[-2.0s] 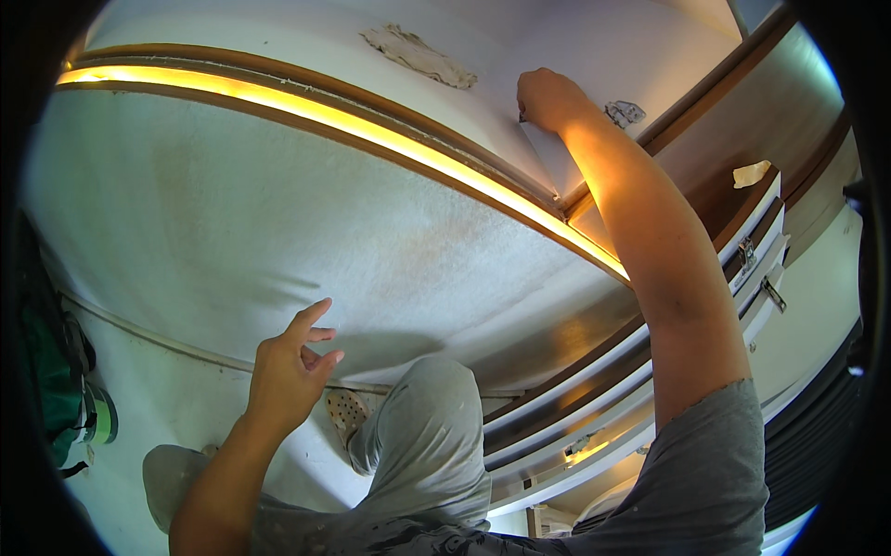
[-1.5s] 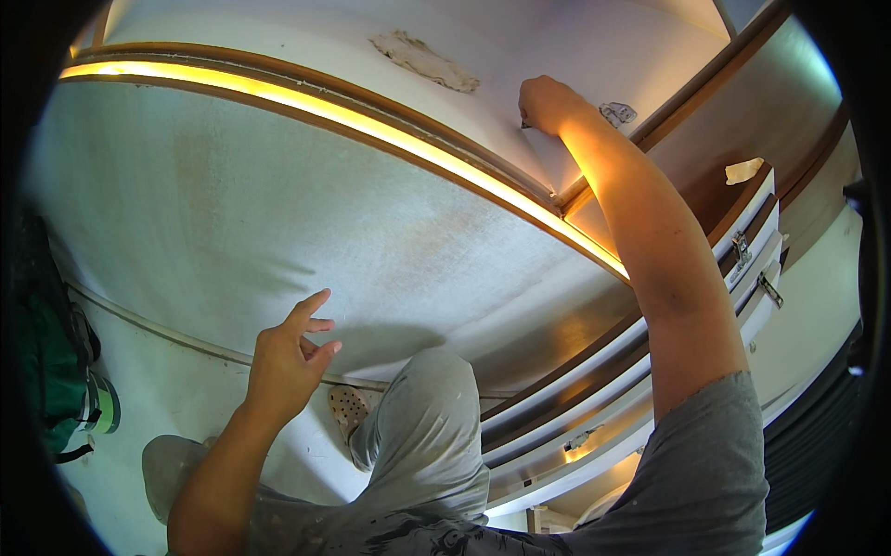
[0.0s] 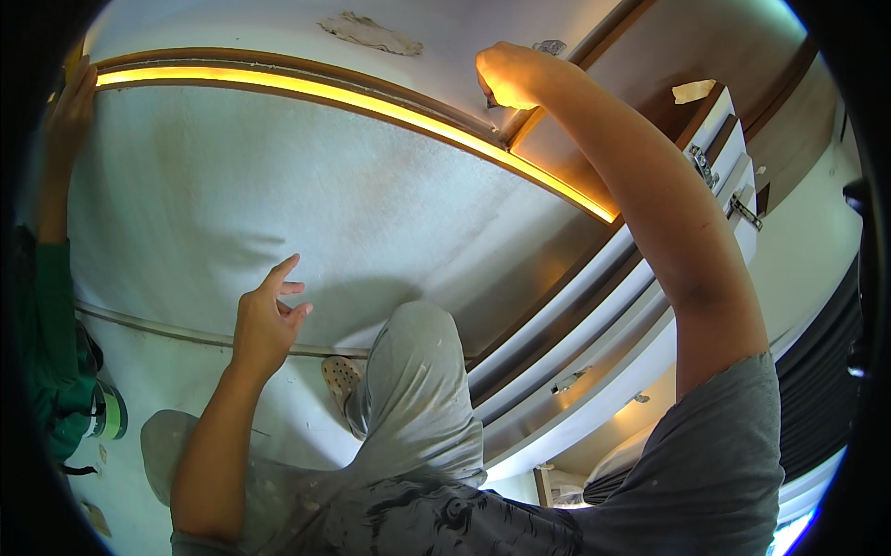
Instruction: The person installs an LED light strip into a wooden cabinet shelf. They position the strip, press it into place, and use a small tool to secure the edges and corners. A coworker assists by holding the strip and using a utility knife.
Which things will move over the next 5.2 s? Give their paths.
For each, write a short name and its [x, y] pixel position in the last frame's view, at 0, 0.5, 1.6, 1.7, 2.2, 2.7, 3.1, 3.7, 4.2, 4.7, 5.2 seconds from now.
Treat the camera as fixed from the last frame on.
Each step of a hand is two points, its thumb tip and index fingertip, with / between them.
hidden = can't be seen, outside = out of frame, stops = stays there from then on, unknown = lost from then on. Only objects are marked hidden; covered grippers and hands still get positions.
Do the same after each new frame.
small cutter blade with tape-wrapped handle: [491, 100] [498, 114] [471, 63] [469, 61] [460, 55] [462, 58] [464, 61] [466, 65] [471, 71] [477, 79] [485, 89]
left hand: [305, 310]/[294, 257] [303, 309]/[292, 257] [307, 310]/[296, 258] [304, 311]/[292, 262] [310, 316]/[305, 285] [308, 305]/[303, 292] [307, 305]/[304, 288] [307, 306]/[305, 276] [302, 310]/[299, 267] [300, 312]/[297, 264] [292, 316]/[286, 270]
right hand: [502, 92]/[504, 94] [515, 104]/[521, 105] [475, 54]/[476, 47] [479, 46]/[476, 48] [470, 45]/[468, 45] [466, 44]/[464, 49] [469, 47]/[467, 51] [475, 51]/[471, 53] [481, 57]/[474, 57] [484, 66]/[479, 64] [491, 79]/[489, 80]

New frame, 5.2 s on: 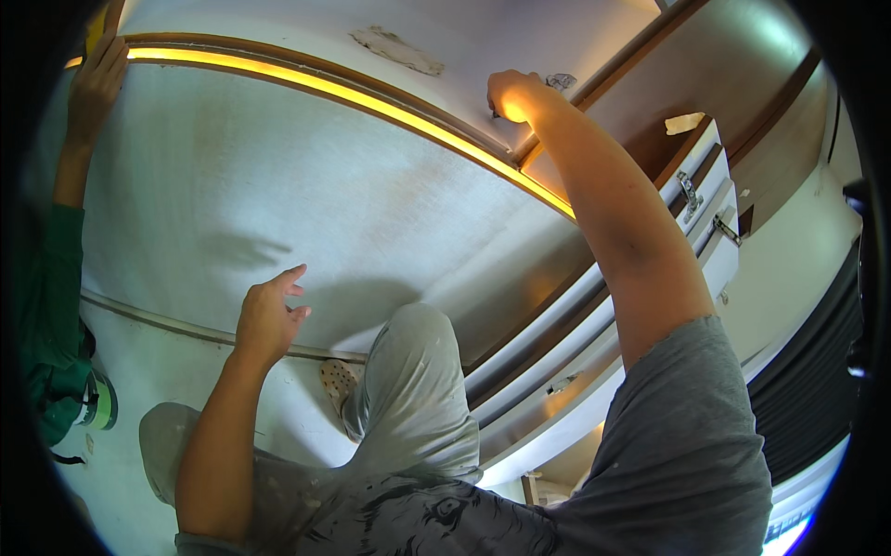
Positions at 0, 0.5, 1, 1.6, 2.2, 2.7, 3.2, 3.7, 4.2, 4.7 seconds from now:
small cutter blade with tape-wrapped handle: [496, 111] [506, 133] [543, 141] [348, 387] [338, 398] [376, 288] [462, 66] [455, 73] hidden hidden
left hand: [304, 313]/[301, 268] [294, 312]/[295, 267] [334, 314]/[329, 273] [495, 170]/[484, 138] [459, 159]/[443, 152] [383, 302]/[364, 260] [459, 76]/[432, 84] [445, 74]/[436, 72] [447, 81]/[438, 81] [452, 81]/[440, 81]
right hand: [502, 103]/[500, 104] [518, 124]/[517, 127] [555, 151]/[548, 138] [355, 384]/[334, 374] [343, 395]/[322, 387] [381, 285]/[373, 247] [329, 264]/[317, 249] [264, 310]/[248, 303] [284, 315]/[265, 316] [280, 322]/[264, 324]

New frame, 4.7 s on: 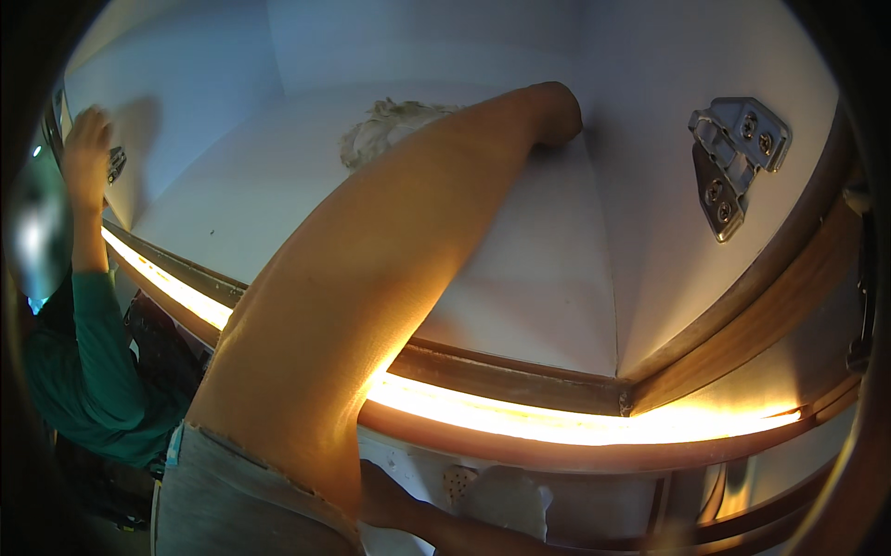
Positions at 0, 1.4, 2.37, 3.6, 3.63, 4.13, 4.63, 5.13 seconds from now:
small cutter blade with tape-wrapped handle: hidden [589, 186] [590, 279] [593, 357] [593, 359] [493, 197] [350, 495] [564, 34]
left hand: [562, 130]/[548, 131] [566, 193]/[556, 199] [552, 282]/[522, 306] [551, 363]/[553, 325] [549, 357]/[553, 322] [414, 293]/[405, 188] [371, 512]/[356, 497] [401, 474]/[393, 467]
right hand: [327, 486]/[316, 482] [334, 465]/[320, 451] [331, 477]/[316, 460] [341, 480]/[323, 462] [341, 482]/[324, 463] [357, 503]/[336, 482] [337, 524]/[315, 469] [584, 39]/[580, 40]

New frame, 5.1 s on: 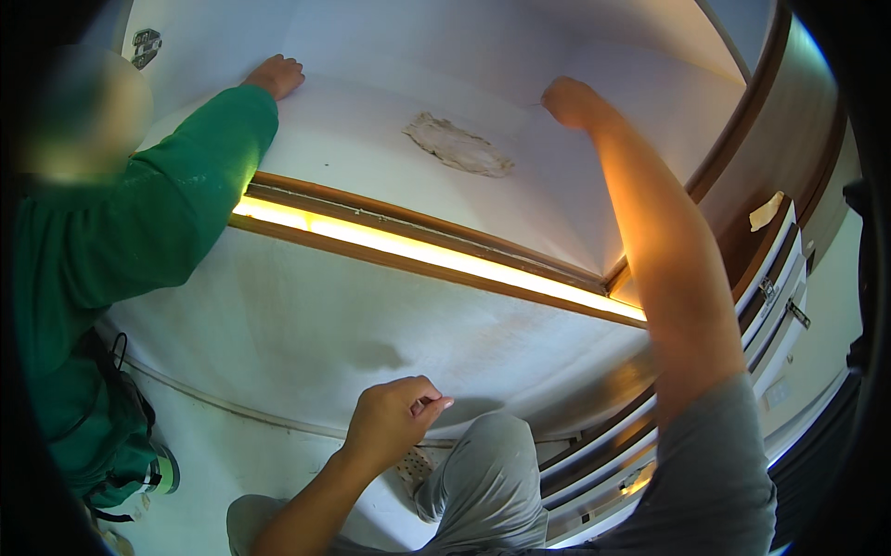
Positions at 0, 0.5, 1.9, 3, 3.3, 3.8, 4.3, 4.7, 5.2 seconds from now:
small cutter blade with tape-wrapped handle: [544, 104] [528, 134] [521, 142] [532, 155] [537, 162] [548, 175] [540, 147] [528, 150] [536, 158]
left hand: [447, 406]/[434, 405] [452, 458]/[439, 455] [456, 475]/[447, 468] [453, 481]/[444, 475] [458, 487]/[446, 480] [457, 491]/[444, 484] [458, 484]/[445, 478] [446, 471]/[438, 468] [449, 477]/[439, 472]
right hand: [558, 112]/[552, 110] [535, 130]/[535, 128] [527, 131]/[526, 131] [538, 142]/[535, 142] [544, 146]/[539, 147] [558, 166]/[555, 162] [549, 142]/[546, 139] [533, 136]/[533, 139] [539, 152]/[544, 148]

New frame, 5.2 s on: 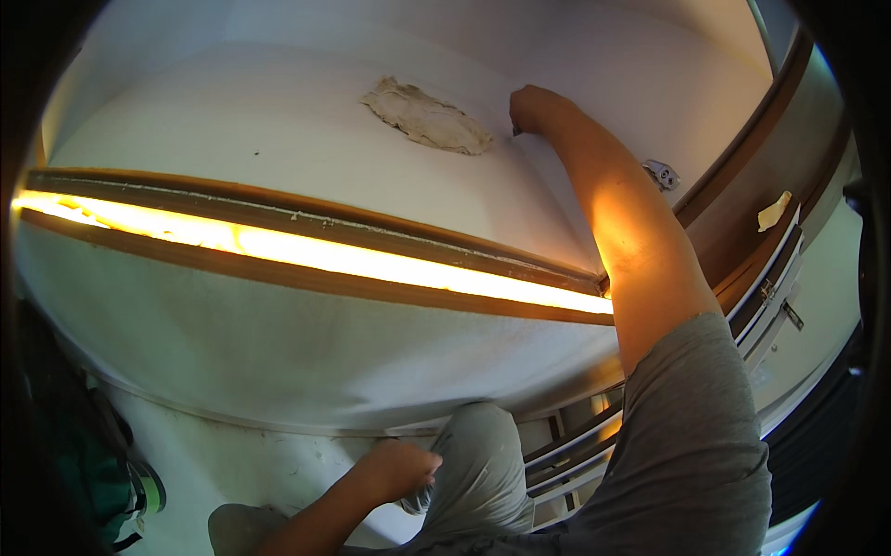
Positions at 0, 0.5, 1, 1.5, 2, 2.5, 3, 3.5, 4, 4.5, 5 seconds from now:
small cutter blade with tape-wrapped handle: [515, 131] [525, 143] [523, 125] [508, 128] [519, 137] [541, 162] [495, 227] [319, 455] [323, 464] [327, 472] [331, 464]
left hand: [432, 481]/[421, 476] [438, 491]/[425, 486] [433, 492]/[420, 487] [429, 482]/[418, 476] [435, 487]/[421, 481] [436, 491]/[423, 484] [549, 339]/[517, 357] [512, 169]/[498, 133] [492, 130]/[486, 126] [507, 151]/[500, 141] [472, 121]/[465, 112]
right hand: [519, 124]/[524, 120] [533, 133]/[530, 133] [534, 120]/[529, 118] [519, 115]/[517, 117] [529, 130]/[524, 125] [545, 146]/[543, 149] [505, 305]/[511, 225] [336, 447]/[302, 447] [354, 460]/[325, 469] [347, 458]/[318, 465] [350, 458]/[321, 462]

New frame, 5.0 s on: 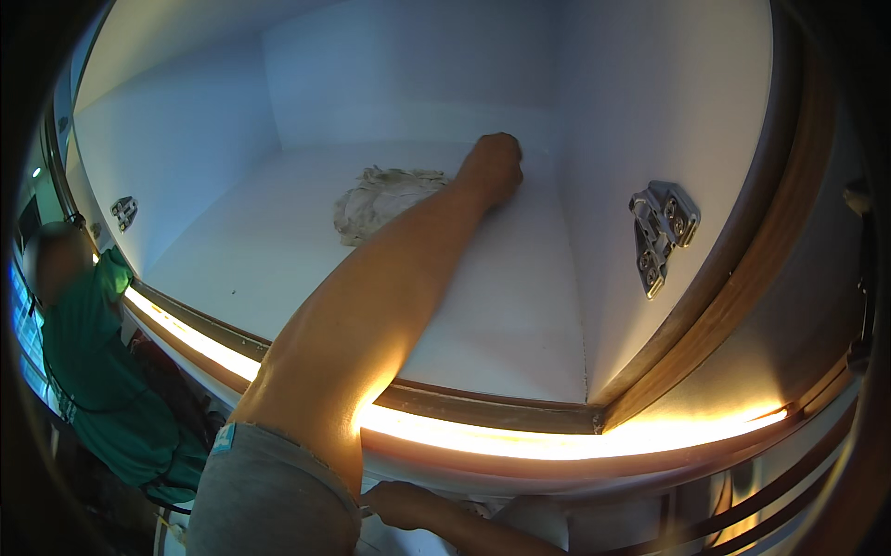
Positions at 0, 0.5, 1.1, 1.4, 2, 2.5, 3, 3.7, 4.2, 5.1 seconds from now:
small cutter blade with tape-wrapped handle: [366, 512] [367, 510] [369, 507] [370, 506] [371, 507] [319, 489] [427, 554] [342, 512] [464, 219] [548, 194]
left hand: [517, 173]/[513, 162] [520, 181]/[514, 172] [434, 123]/[427, 112] [383, 101]/[380, 93] [439, 233]/[449, 222] [160, 478]/[172, 472] [456, 260]/[453, 230] [319, 512]/[348, 475] [449, 236]/[449, 231] [532, 189]/[534, 192]
right hand: [383, 512]/[360, 508] [383, 518]/[362, 517] [389, 510]/[364, 504] [388, 507]/[362, 498] [390, 505]/[364, 498] [339, 500]/[311, 470] outside [351, 523]/[321, 513] [317, 508]/[294, 489] [317, 502]/[298, 490]

